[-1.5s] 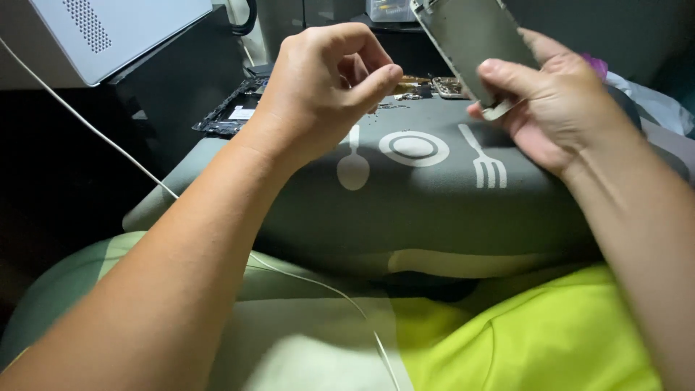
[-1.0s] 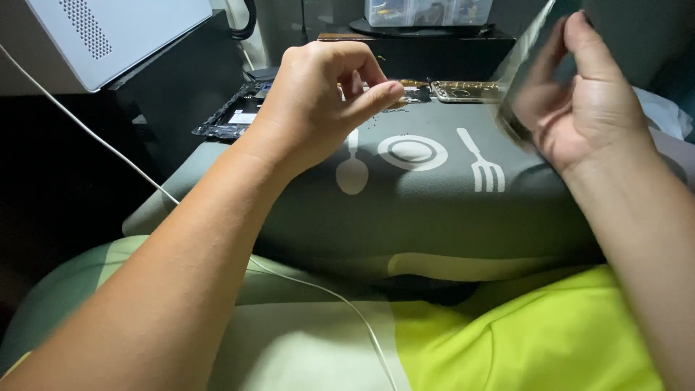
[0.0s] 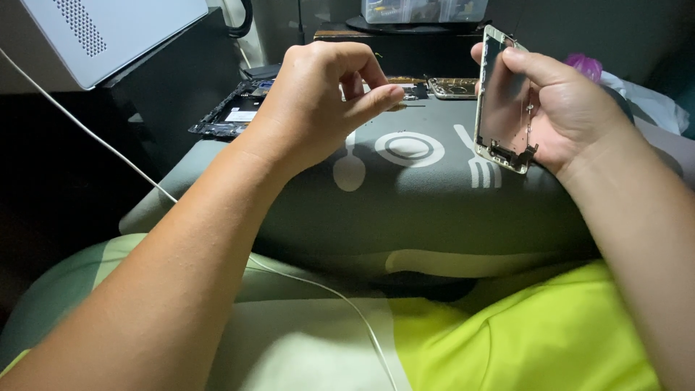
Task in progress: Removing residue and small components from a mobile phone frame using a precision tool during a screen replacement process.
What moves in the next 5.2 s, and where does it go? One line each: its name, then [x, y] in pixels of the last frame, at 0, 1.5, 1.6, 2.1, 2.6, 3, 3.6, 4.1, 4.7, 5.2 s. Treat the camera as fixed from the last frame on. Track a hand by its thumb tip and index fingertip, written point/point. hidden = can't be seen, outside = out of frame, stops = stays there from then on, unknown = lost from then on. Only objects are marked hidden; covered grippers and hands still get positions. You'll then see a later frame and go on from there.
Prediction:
white-framed phone screen assembly: [506, 103] [497, 110] [491, 114] [480, 127] [475, 134] stops
gold precision screwdriver: [375, 102] [366, 112] [366, 112] [363, 101] [378, 84] [379, 88] stops
left hand: [404, 95]/[381, 101] [378, 121]/[387, 116] [374, 120]/[387, 116] [389, 104]/[392, 105] [404, 88]/[407, 80] [407, 91]/[410, 83] [411, 96]/[415, 85] [414, 93]/[417, 86] stops
right hand: [506, 52]/[481, 49] [491, 66]/[492, 44] [487, 72]/[493, 42] [460, 87]/[455, 72] [446, 92]/[441, 79] stops

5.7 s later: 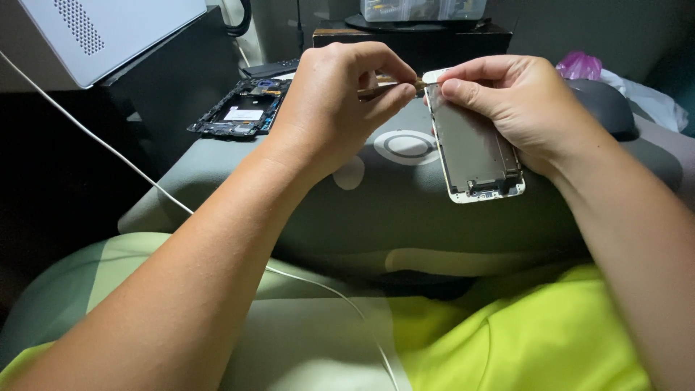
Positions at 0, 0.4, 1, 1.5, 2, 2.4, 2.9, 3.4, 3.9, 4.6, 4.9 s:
white-framed phone screen assembly: [474, 137] [473, 136] [498, 126] [494, 134] [493, 136] [490, 141] [492, 145] [495, 148] stops
left hand: [412, 90]/[417, 87] [410, 88]/[413, 84] [409, 75]/[404, 78] [416, 84]/[412, 83] [415, 88]/[413, 87] [411, 100]/[411, 91] [420, 84]/[407, 94] [416, 87]/[408, 101] [419, 98]/[415, 95] [418, 97]/[414, 98] [418, 102]/[419, 98]
right hand: [442, 87]/[437, 80] [444, 90]/[439, 75] [472, 69]/[476, 53] [461, 81]/[461, 61] [459, 85]/[459, 63] [454, 90]/[456, 68] [450, 95]/[454, 74] stops

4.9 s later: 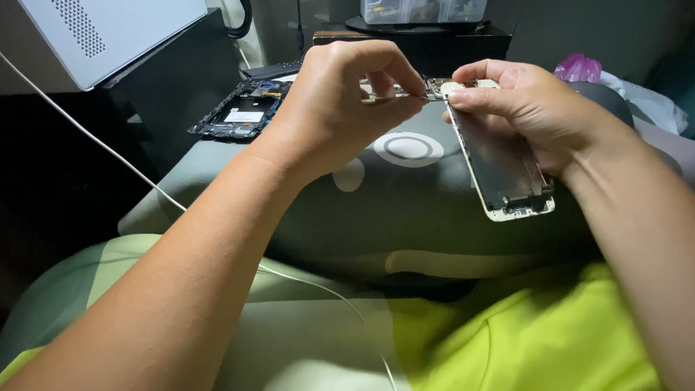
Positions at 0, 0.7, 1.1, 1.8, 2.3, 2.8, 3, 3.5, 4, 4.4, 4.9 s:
white-framed phone screen assembly: [497, 151] [498, 152] [498, 153] [498, 154] [500, 155] [500, 155] [499, 156] [497, 153] [487, 155] [483, 166] [484, 160]
gold precision screwdriver: [382, 100] [382, 101] [382, 101] [382, 104] [383, 103] [383, 103] [382, 105] [383, 102] [357, 91] [353, 104] [354, 115]
left hand: [418, 105]/[419, 100] [420, 102]/[419, 100] [424, 99]/[418, 100] [421, 100]/[421, 94] [419, 110]/[420, 94] [418, 105]/[423, 95] [423, 92]/[417, 101] [423, 100]/[417, 101] [382, 92]/[380, 93] [377, 104]/[372, 112] [370, 114]/[370, 123]
right hand: [452, 100]/[453, 81] [453, 101]/[454, 81] [451, 104]/[453, 82] [450, 107]/[451, 85] [452, 105]/[455, 83] [449, 108]/[452, 86] [451, 108]/[452, 85] [452, 102]/[453, 82] [444, 99]/[440, 85] [428, 109]/[418, 103] [435, 103]/[429, 94]

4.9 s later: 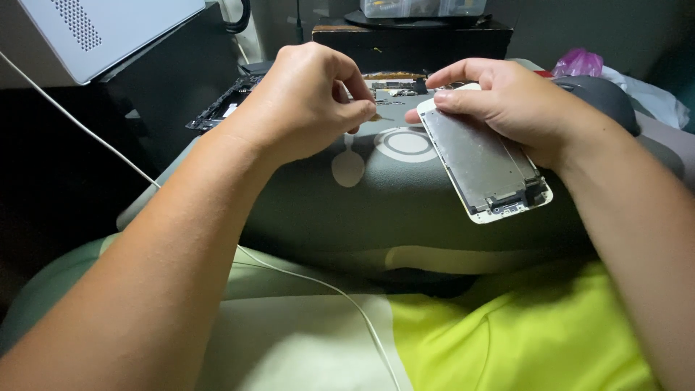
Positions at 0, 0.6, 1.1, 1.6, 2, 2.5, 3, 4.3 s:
white-framed phone screen assembly: [483, 155] [481, 150] [483, 148] [497, 127] [494, 128] [481, 139] [478, 143] [476, 142]
gold precision screwdriver: [353, 110] [351, 108] [357, 113] [362, 118] [367, 123] [365, 120] [379, 93] [384, 94]
left hand: [369, 109]/[369, 119] [371, 107]/[367, 115] [354, 134]/[373, 156] [341, 143]/[347, 175] [366, 121]/[372, 135] [368, 119]/[376, 130] [386, 97]/[405, 92] [392, 100]/[415, 93]
right hand: [434, 97]/[428, 89] [438, 99]/[426, 99] [435, 95]/[431, 90] [469, 75]/[460, 62] [463, 78]/[458, 65] [462, 94]/[437, 91] [432, 92]/[430, 92] [436, 89]/[432, 87]

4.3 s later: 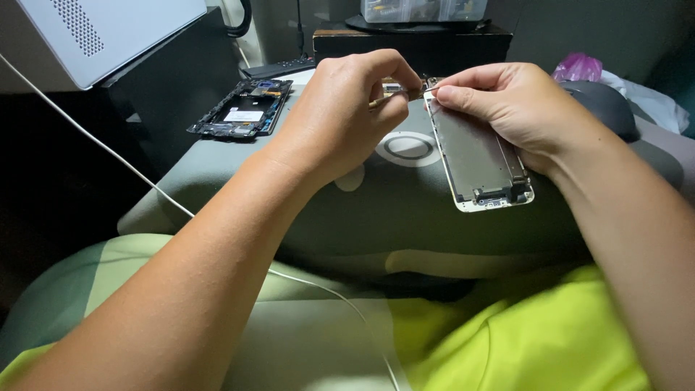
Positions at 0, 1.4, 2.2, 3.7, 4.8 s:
white-framed phone screen assembly: [477, 147] [516, 107] [519, 83] [482, 102] [474, 113]
gold precision screwdriver: [384, 99] [378, 68] [374, 66] [386, 91] [387, 103]
left hand: [393, 105]/[416, 98] [381, 63]/[399, 60] [379, 61]/[395, 57] [409, 89]/[417, 91] [416, 95]/[411, 104]
right hand: [436, 93]/[432, 91] [494, 55]/[461, 61] [502, 64]/[485, 55] [468, 84]/[442, 82] [449, 108]/[436, 96]

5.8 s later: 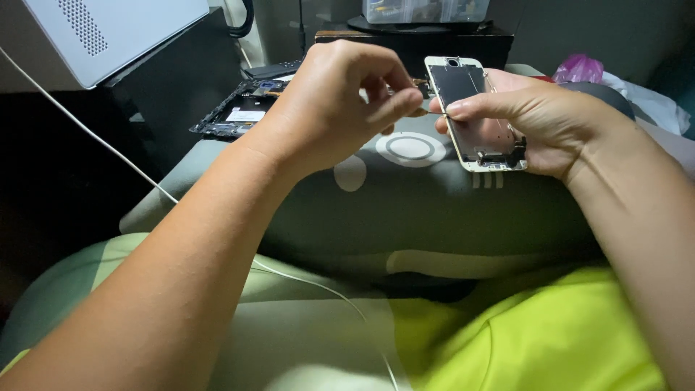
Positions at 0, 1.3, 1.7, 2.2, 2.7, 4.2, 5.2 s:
white-framed phone screen assembly: [475, 115] [474, 114] [471, 127] [470, 35] [497, 69] [459, 84] [477, 37]
gold precision screwdriver: [389, 108] [380, 83] [376, 54] [412, 49] [262, 51] [373, 46] [383, 93]
left hand: [417, 97]/[412, 109] [410, 75]/[391, 105] [405, 69]/[383, 104] [450, 52]/[406, 94] [237, 1]/outside [408, 90]/[403, 84] [449, 76]/[440, 90]
right hand: [447, 113]/[437, 94] [454, 103]/[440, 103] [449, 117]/[412, 106] [482, 32]/[491, 50] [509, 73]/[522, 93] [457, 94]/[472, 99] [476, 56]/[507, 57]

